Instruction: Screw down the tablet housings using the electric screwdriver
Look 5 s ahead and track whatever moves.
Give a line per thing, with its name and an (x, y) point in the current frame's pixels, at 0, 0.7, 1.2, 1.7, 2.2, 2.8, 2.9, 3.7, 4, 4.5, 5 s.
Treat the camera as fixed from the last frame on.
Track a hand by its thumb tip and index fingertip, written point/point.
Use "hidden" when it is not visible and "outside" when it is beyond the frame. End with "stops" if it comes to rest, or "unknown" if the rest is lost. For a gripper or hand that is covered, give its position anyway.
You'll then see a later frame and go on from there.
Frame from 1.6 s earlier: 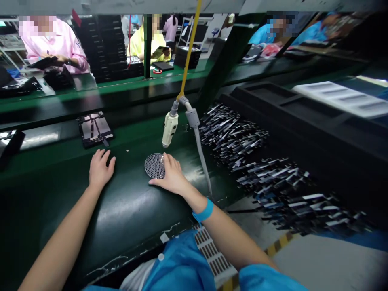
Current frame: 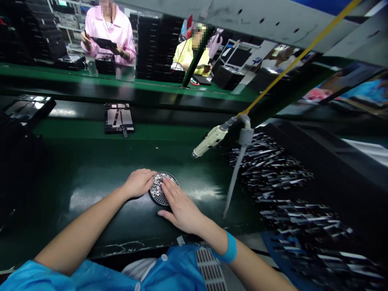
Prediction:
right hand: (157, 214)/(158, 185) (164, 186)/(167, 189) (152, 177)/(154, 181) (155, 186)/(154, 187) (150, 199)/(149, 185) (160, 218)/(151, 194) (160, 213)/(153, 188) (157, 210)/(153, 184) (155, 220)/(150, 193) (156, 208)/(152, 184) (159, 232)/(150, 199)

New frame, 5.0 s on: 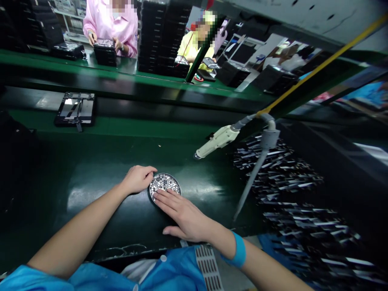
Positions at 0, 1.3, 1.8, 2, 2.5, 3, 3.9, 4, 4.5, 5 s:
right hand: (162, 234)/(152, 200) (160, 168)/(157, 175) (161, 184)/(161, 193) (160, 175)/(156, 181) (169, 188)/(163, 184) (161, 226)/(151, 200) (158, 213)/(156, 183) (158, 216)/(154, 186) (161, 216)/(155, 185) (171, 194)/(163, 192)

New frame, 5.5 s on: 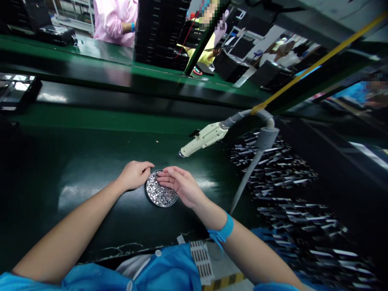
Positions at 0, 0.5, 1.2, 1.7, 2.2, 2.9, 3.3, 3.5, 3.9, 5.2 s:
right hand: (164, 167)/(162, 171) (159, 178)/(155, 180) (148, 208)/(150, 181) (155, 213)/(154, 183) (162, 203)/(158, 187) (172, 179)/(169, 185) (171, 188)/(175, 194) (165, 191)/(166, 196) (159, 189)/(160, 193) (172, 174)/(162, 176)

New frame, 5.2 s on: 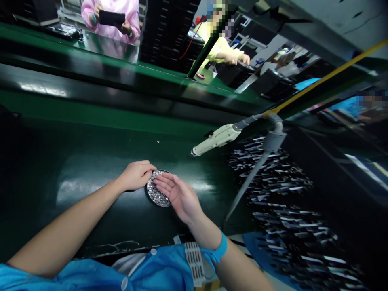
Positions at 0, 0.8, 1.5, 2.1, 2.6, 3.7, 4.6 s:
right hand: (172, 175)/(162, 176) (159, 225)/(149, 195) (155, 219)/(146, 190) (159, 213)/(151, 188) (160, 228)/(149, 197) (156, 211)/(155, 183) (168, 176)/(166, 175)

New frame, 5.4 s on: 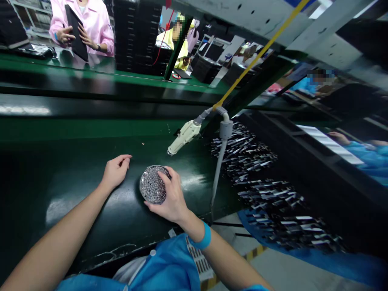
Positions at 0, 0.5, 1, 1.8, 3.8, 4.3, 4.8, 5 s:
round perforated screw tray: (155, 184) (153, 183) (155, 187) (162, 182) (174, 163) stops
open tablet housing with ribbon cable: hidden hidden hidden hidden hidden hidden (25, 160) (107, 173)
left hand: (129, 159)/(132, 158) (133, 162)/(136, 162) (141, 172)/(143, 167) (158, 198)/(153, 171) unknown
right hand: (149, 201)/(158, 173) (146, 200)/(157, 173) (158, 208)/(152, 178) (192, 170)/(183, 170) unknown

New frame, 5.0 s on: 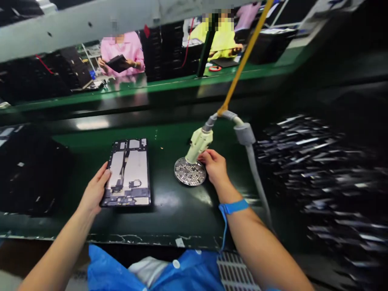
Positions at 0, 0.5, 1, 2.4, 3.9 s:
open tablet housing with ribbon cable: (127, 172) (153, 174) (155, 173) (154, 163) (156, 163)
left hand: (110, 172)/(107, 163) (138, 180)/(137, 175) (148, 195)/(150, 196) (151, 190)/(156, 187) (154, 188)/(157, 187)
right hand: (202, 150)/(201, 153) (200, 151)/(199, 153) (199, 151)/(198, 153) (193, 172)/(196, 152) (186, 147)/(191, 140)

